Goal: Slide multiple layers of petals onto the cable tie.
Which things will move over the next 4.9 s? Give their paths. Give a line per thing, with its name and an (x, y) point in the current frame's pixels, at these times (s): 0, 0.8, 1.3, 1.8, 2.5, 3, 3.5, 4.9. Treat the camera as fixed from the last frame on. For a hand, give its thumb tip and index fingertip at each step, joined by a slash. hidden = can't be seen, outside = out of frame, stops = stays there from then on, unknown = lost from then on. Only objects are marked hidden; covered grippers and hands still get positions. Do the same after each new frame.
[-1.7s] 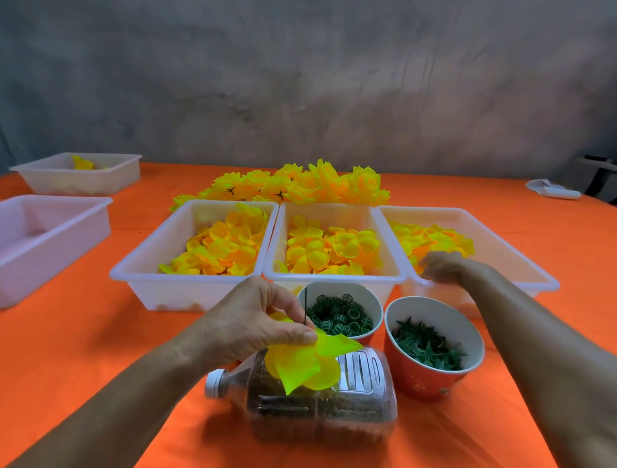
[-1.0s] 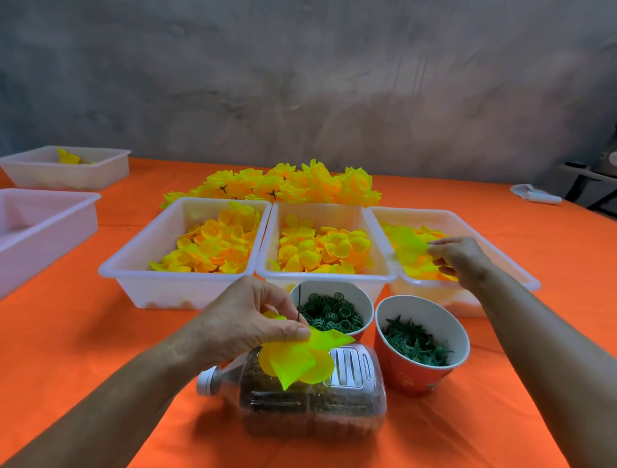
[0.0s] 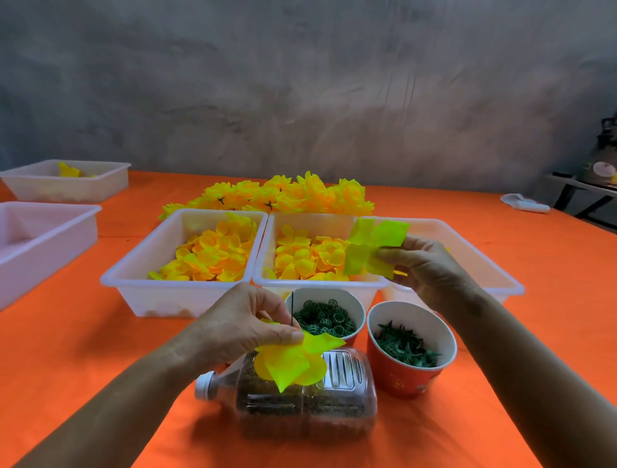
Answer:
yellow four-lobed petal layer: (373, 247) (324, 268) (300, 249) (300, 243) (307, 250) (318, 225) (298, 267) (293, 300)
left hand: (313, 342)/(296, 336) (302, 339)/(299, 314) (291, 241)/(288, 244) (294, 227)/(301, 231) (281, 236)/(272, 246) (312, 232)/(297, 225) (292, 261)/(291, 255) (290, 296)/(295, 292)
right hand: (377, 255)/(369, 242) (329, 274)/(333, 270) (313, 260)/(301, 253) (312, 240)/(291, 236) (323, 232)/(323, 250) (314, 236)/(314, 219) (304, 273)/(291, 266) (290, 300)/(302, 299)

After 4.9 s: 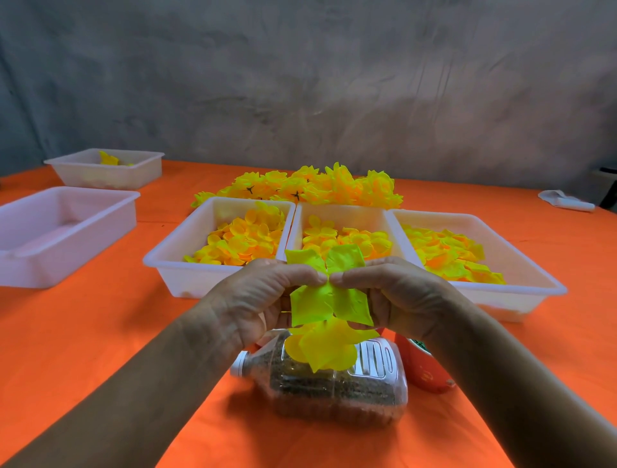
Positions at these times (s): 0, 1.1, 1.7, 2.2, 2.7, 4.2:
yellow four-lobed petal layer: (329, 285) (328, 289) (327, 292) (327, 300) (326, 305) (324, 328)
left hand: (326, 281)/(331, 277) (325, 292)/(329, 275) (331, 286)/(319, 261) (334, 297)/(319, 268) (322, 304)/(324, 286) (321, 318)/(332, 312)
right hand: (326, 285)/(337, 284) (325, 285)/(326, 280) (326, 291)/(328, 271) (328, 300)/(329, 278) (327, 307)/(325, 275) (322, 322)/(331, 292)

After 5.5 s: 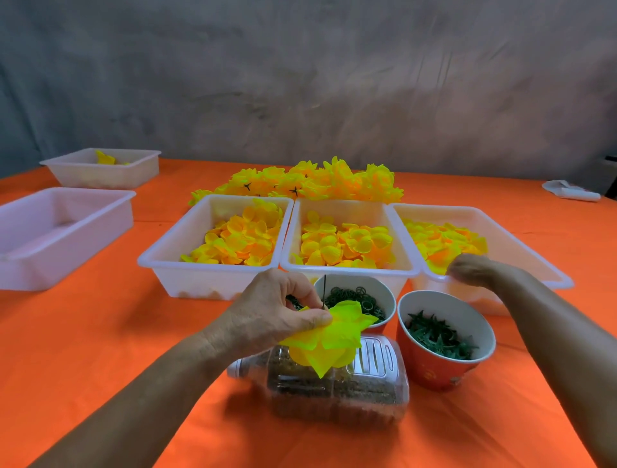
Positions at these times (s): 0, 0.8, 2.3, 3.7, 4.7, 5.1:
yellow four-lobed petal layer: (331, 326) (332, 326) (323, 341) stops
yellow four-lobed petal layer: hidden (450, 242) (372, 247) (327, 270) (326, 280) (326, 282)
left hand: (333, 316)/(323, 318) (334, 318)/(321, 318) (307, 299)/(322, 291) (327, 274)/(323, 262) (321, 274)/(320, 273) (321, 276)/(322, 273)
right hand: (456, 263)/(457, 277) (456, 253)/(462, 241) (374, 258)/(360, 242) (327, 272)/(320, 260) (320, 281)/(316, 266) (322, 284)/(321, 267)

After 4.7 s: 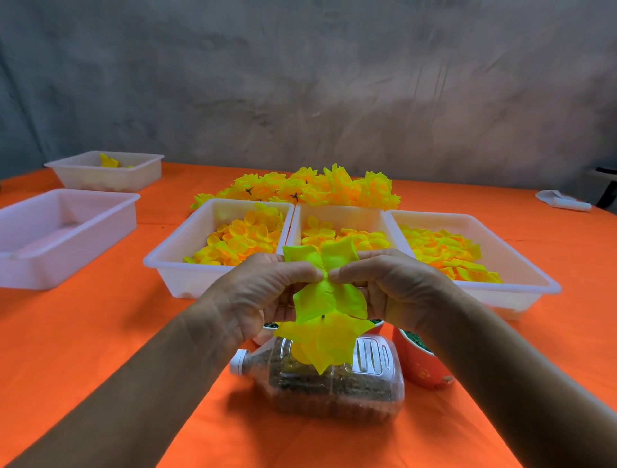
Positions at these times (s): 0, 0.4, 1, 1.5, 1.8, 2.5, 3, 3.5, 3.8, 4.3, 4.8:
yellow four-lobed petal layer: (327, 280) (327, 282) (327, 280) (325, 281) (325, 281) (327, 289) (326, 297) (325, 306) (324, 312) (324, 320) (323, 324)
left hand: (322, 274)/(321, 273) (323, 276)/(324, 273) (326, 282)/(326, 279) (325, 275)/(330, 279) (325, 276)/(329, 275) (322, 274)/(318, 263) (319, 282)/(313, 270) (319, 294)/(313, 278) (319, 300)/(313, 283) (317, 309)/(311, 290) (317, 316)/(307, 299)
right hand: (321, 281)/(318, 267) (323, 283)/(322, 268) (322, 281)/(318, 269) (323, 282)/(312, 269) (324, 285)/(317, 267) (323, 287)/(318, 272) (325, 291)/(323, 280) (325, 299)/(324, 287) (324, 306)/(322, 292) (325, 313)/(325, 298) (322, 318)/(331, 281)

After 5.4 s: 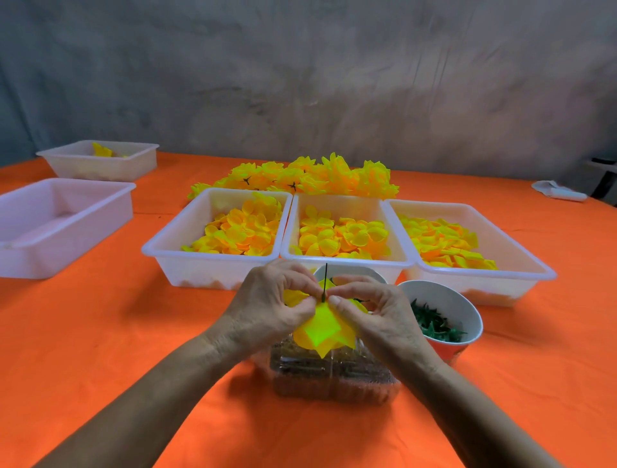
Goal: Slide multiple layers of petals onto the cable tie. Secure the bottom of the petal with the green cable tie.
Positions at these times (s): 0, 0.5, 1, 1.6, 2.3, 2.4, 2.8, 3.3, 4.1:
green star-shaped plastic calyx: hidden hidden hidden hidden (419, 305) (421, 304) (425, 292) (326, 267) (321, 271)
left hand: (319, 298)/(326, 297) (339, 300)/(327, 302) (331, 302)/(322, 302) (329, 304)/(321, 304) (334, 304)/(321, 304) (339, 304)/(322, 304) (334, 304)/(321, 304) stops
right hand: (326, 299)/(317, 295) (322, 302)/(318, 298) (416, 320)/(405, 313) (412, 309)/(410, 310) (421, 308)/(417, 300) (425, 308)/(423, 302) (431, 294)/(429, 295) (329, 269)/(328, 267) (324, 275)/(325, 268)

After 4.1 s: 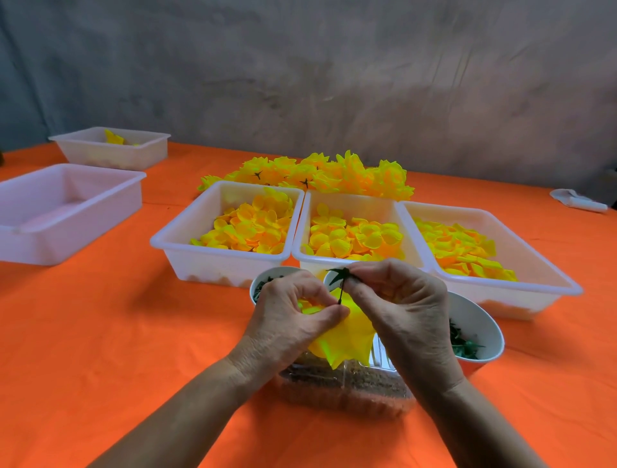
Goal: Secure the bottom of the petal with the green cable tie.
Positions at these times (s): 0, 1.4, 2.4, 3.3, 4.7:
green star-shaped plastic calyx: (340, 275) (344, 274) (341, 279) (336, 292) (335, 313)
left hand: (350, 307)/(343, 306) (348, 308)/(341, 308) (348, 306)/(341, 306) (335, 310)/(335, 299) (304, 304)/(326, 288)
right hand: (342, 279)/(345, 273) (354, 273)/(348, 267) (360, 273)/(356, 288) (328, 294)/(332, 288) (336, 312)/(332, 304)

